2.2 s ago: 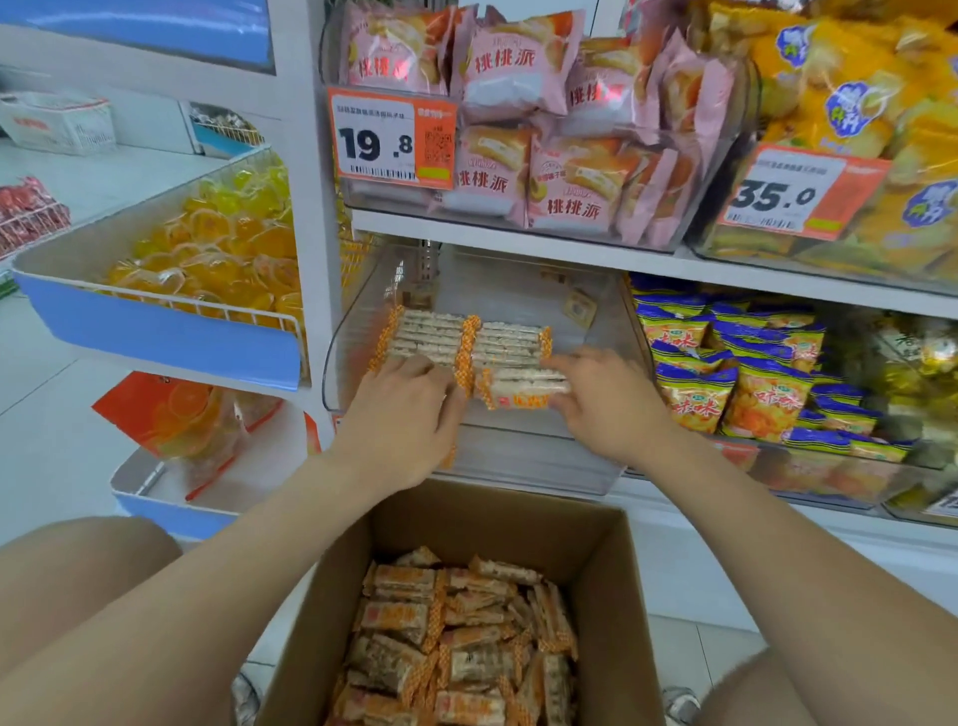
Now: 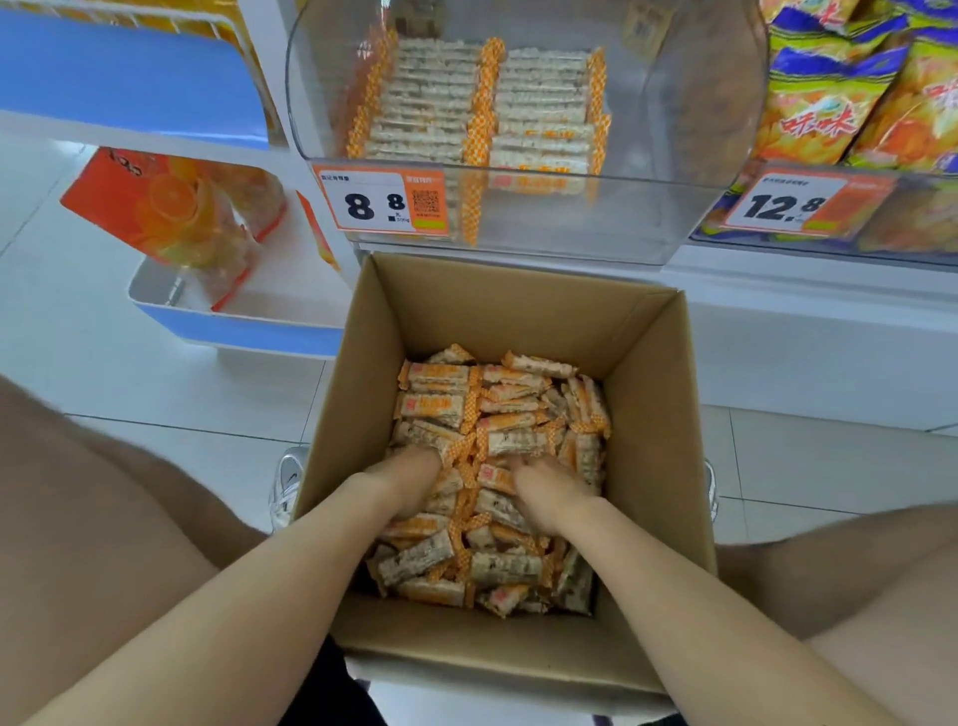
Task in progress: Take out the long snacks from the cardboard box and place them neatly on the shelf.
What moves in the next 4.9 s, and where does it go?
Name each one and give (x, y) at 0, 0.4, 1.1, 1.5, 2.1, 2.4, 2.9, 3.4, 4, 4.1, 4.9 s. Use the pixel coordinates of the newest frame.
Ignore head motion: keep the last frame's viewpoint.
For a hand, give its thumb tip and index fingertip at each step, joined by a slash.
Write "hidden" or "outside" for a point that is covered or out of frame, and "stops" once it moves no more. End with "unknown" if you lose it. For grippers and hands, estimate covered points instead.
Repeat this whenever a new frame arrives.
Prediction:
bunch of orange-and-white snack bars: hidden (505, 479) (551, 363) (544, 314) (557, 145) (541, 187) (541, 209) (539, 201) stops
left hand: (415, 485)/(425, 478) (425, 506)/(436, 460) (514, 407)/(532, 352) (523, 304)/(528, 271) (436, 185)/(465, 127) (443, 190)/(462, 142) (440, 184)/(456, 133) (446, 463)/(457, 453) (424, 497)/(430, 460) (431, 500)/(432, 467) (484, 399)/(494, 376)
right hand: (533, 494)/(515, 455) (529, 492)/(527, 477) (599, 334)/(579, 338) (587, 310)/(560, 268) (601, 140)/(593, 87) (565, 183)/(564, 157) (553, 141)/(582, 142) (533, 461)/(536, 477) (528, 465)/(516, 431) (529, 469)/(511, 427) (517, 430)/(524, 394)

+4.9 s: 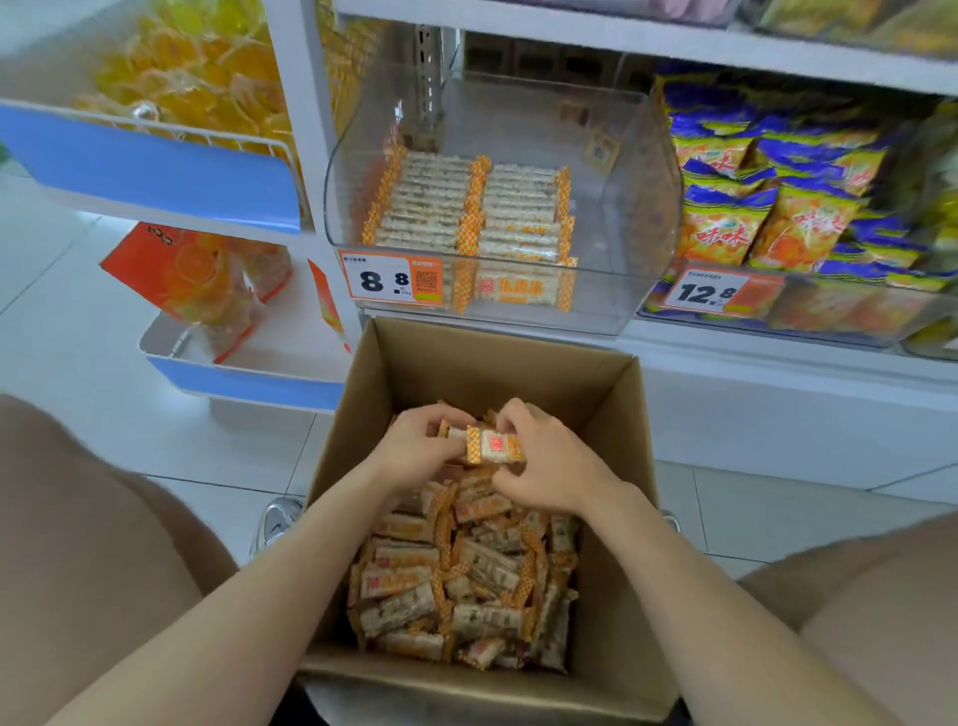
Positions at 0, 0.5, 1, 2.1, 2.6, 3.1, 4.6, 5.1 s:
bunch of orange-and-white snack bars: (491, 446) (502, 410) (568, 194) (524, 291) (520, 308) stops
left hand: (468, 446)/(477, 426) (500, 406)/(496, 382) (453, 224)/(463, 189) (482, 250)/(499, 261) (481, 281)/(501, 288) (479, 278)/(491, 260) (417, 498)/(437, 495) (401, 509)/(418, 502)
right hand: (496, 473)/(503, 442) (494, 439)/(493, 380) (598, 221)/(590, 177) (532, 295)/(549, 276) (537, 323)/(539, 276) (572, 240)/(583, 263) (561, 508)/(533, 488) (576, 533)/(563, 523)

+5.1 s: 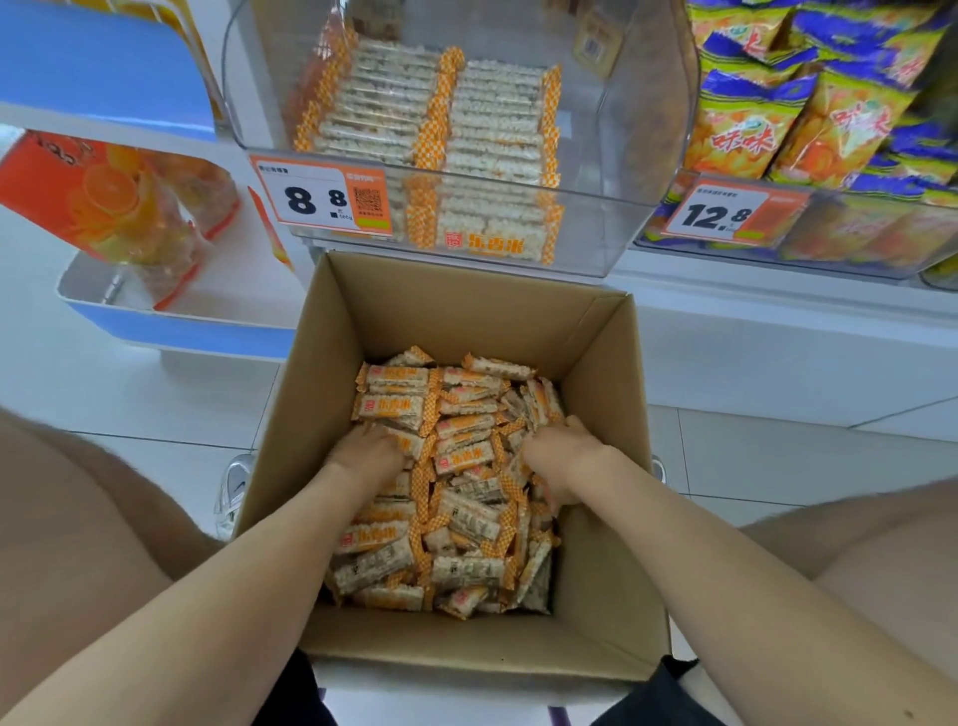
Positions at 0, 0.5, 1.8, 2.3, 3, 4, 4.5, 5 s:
bunch of orange-and-white snack bars: hidden (503, 447) (550, 237) (625, 65) (582, 92) (585, 127) stops
left hand: (373, 463)/(393, 454) (409, 470)/(425, 461) (560, 230)/(583, 152) (542, 77)/(539, 47) (518, 154)/(504, 173) (411, 428)/(424, 423) (380, 579)/(389, 524) (429, 488)/(431, 476)
right hand: (559, 483)/(546, 474) (542, 452)/(512, 440) (571, 265)/(563, 201) (634, 105)/(647, 37) (591, 124)/(578, 99) (525, 450)/(530, 462) (474, 579)/(476, 534) (471, 482)/(478, 463)

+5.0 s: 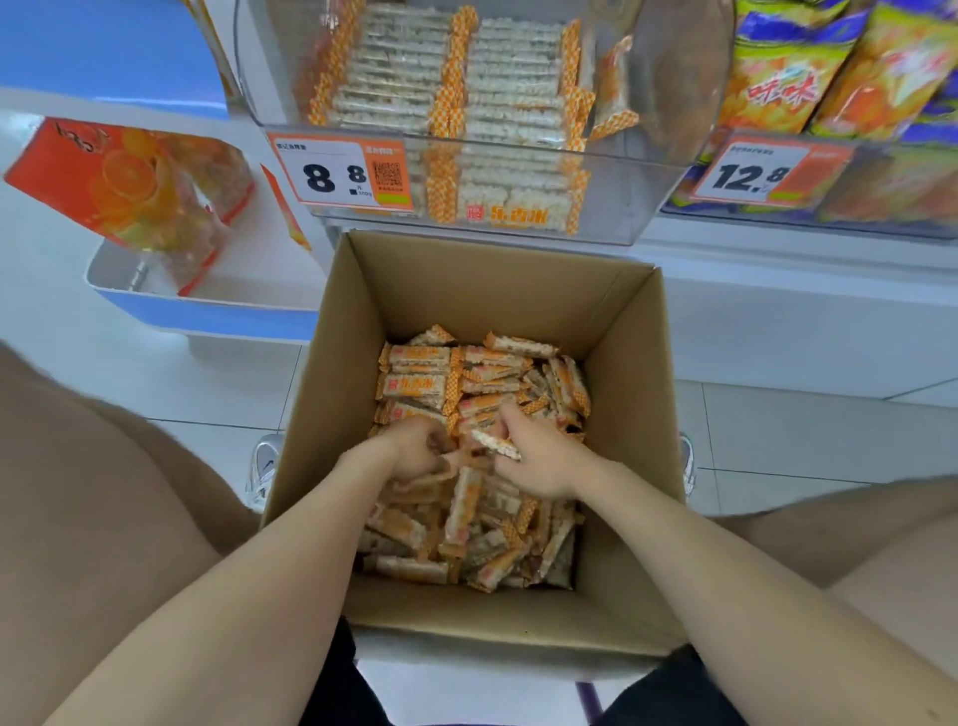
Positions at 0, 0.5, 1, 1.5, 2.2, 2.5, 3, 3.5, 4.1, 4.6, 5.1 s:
bunch of orange-and-white snack bars: (606, 87) (606, 87) (606, 87) (606, 87) (614, 73) (601, 59) (608, 38) (605, 31) (606, 38) (614, 60) (598, 65)
bunch of orange-and-white snack bars: (494, 445) (501, 360) (531, 268) (707, 80) (649, 119) (653, 125) (634, 79) (616, 91) (614, 90) (628, 119) (640, 105)
left hand: (452, 466)/(453, 454) (451, 397)/(494, 346) (541, 292)/(568, 192) (593, 70)/(617, 55) (607, 115)/(609, 95) (613, 93)/(608, 72) (609, 78)/(613, 97) (592, 97)/(624, 77) (585, 134)/(614, 81) (628, 105)/(622, 49) (597, 74)/(606, 64)
right hand: (494, 459)/(500, 441) (510, 394)/(509, 336) (598, 262)/(567, 203) (760, 67)/(810, 7) (663, 86)/(723, 54) (668, 99)/(737, 62) (656, 134)/(666, 97) (606, 109)/(597, 87) (622, 123)/(630, 91) (673, 118)/(639, 115) (640, 131)/(636, 117)

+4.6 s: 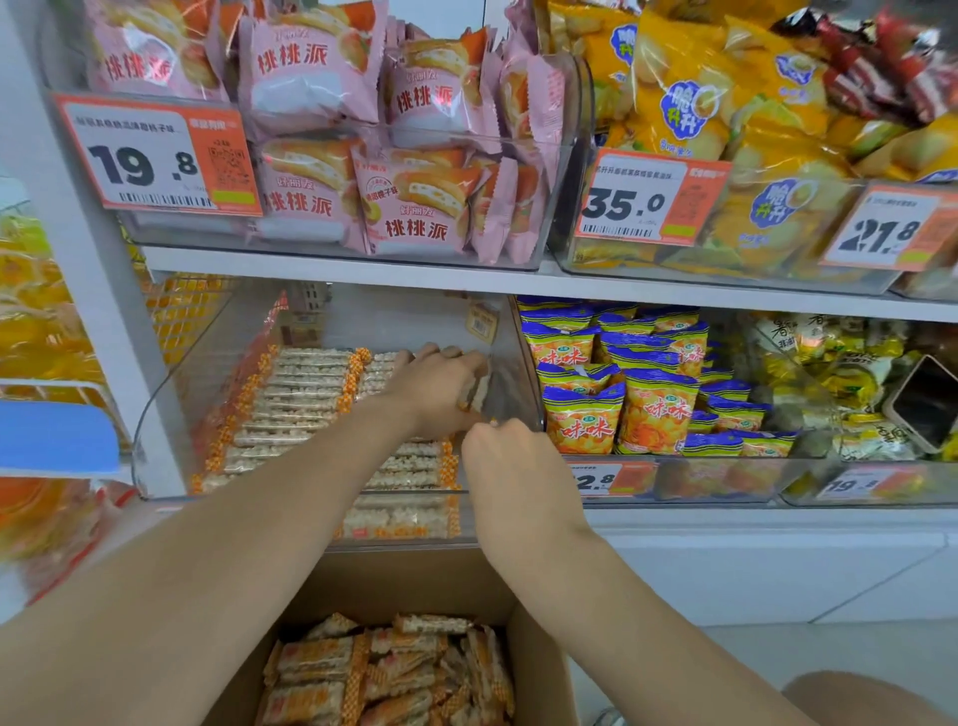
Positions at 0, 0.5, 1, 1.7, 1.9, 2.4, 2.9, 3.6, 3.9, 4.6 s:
bunch of orange-and-white snack bars: (491, 427) (494, 424) (500, 454) stops
bunch of orange-and-white snack bars: hidden hidden hidden outside outside outside (367, 720) (467, 431) (459, 407) (482, 435)
left hand: (487, 420)/(478, 378) (448, 421)/(455, 411) outside outside outside outside outside/(363, 653) (498, 426)/(471, 412) (481, 414)/(461, 405) (503, 444)/(462, 411)
right hand: (506, 462)/(482, 455) (475, 484)/(470, 473) outside outside outside outside outside/(364, 667) (472, 499)/(490, 436) (452, 466)/(482, 389) (562, 392)/(546, 399)

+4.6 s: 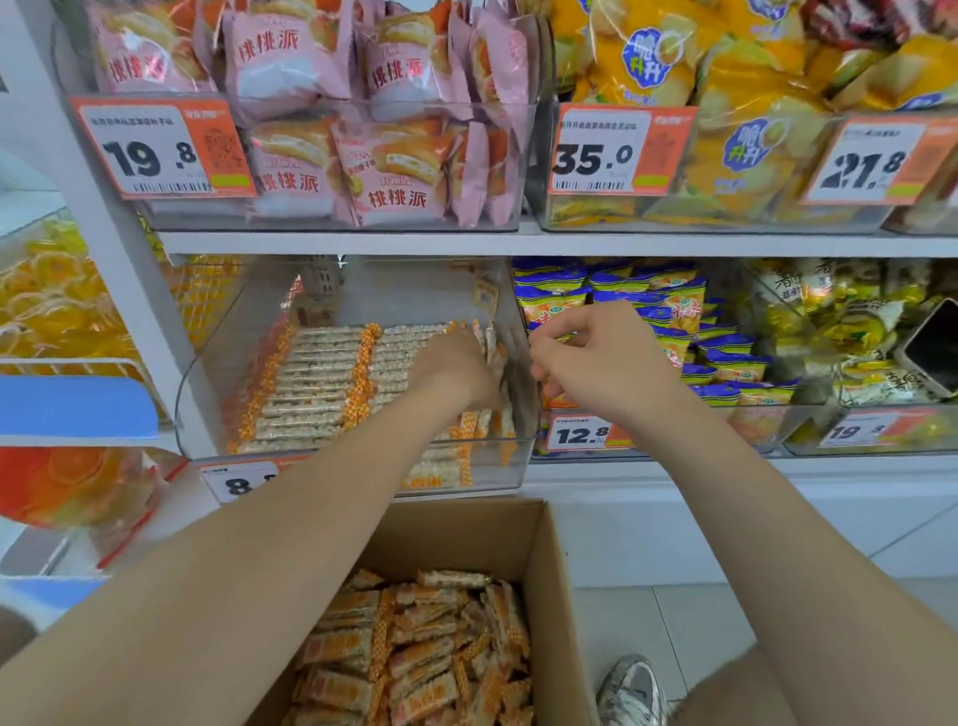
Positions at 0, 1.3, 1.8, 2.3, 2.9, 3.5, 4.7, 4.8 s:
bunch of orange-and-white snack bars: (482, 397) (478, 420) stops
bunch of orange-and-white snack bars: hidden hidden hidden hidden hidden hidden (345, 673) (339, 654)
bunch of orange-and-white snack bars: hidden hidden hidden hidden hidden hidden (404, 629) (390, 605)
left hand: (501, 403)/(463, 375) (481, 399)/(502, 398) (449, 387)/(469, 360) (445, 399)/(420, 360) (394, 649)/(414, 658) outside (324, 677)/(341, 646) (308, 656)/(333, 626)
right hand: (544, 346)/(528, 352) (536, 362)/(528, 380) (535, 429)/(563, 432) (524, 468)/(555, 476) (452, 630)/(476, 657) outside/(433, 718) (370, 678)/(409, 628) (364, 641)/(389, 608)

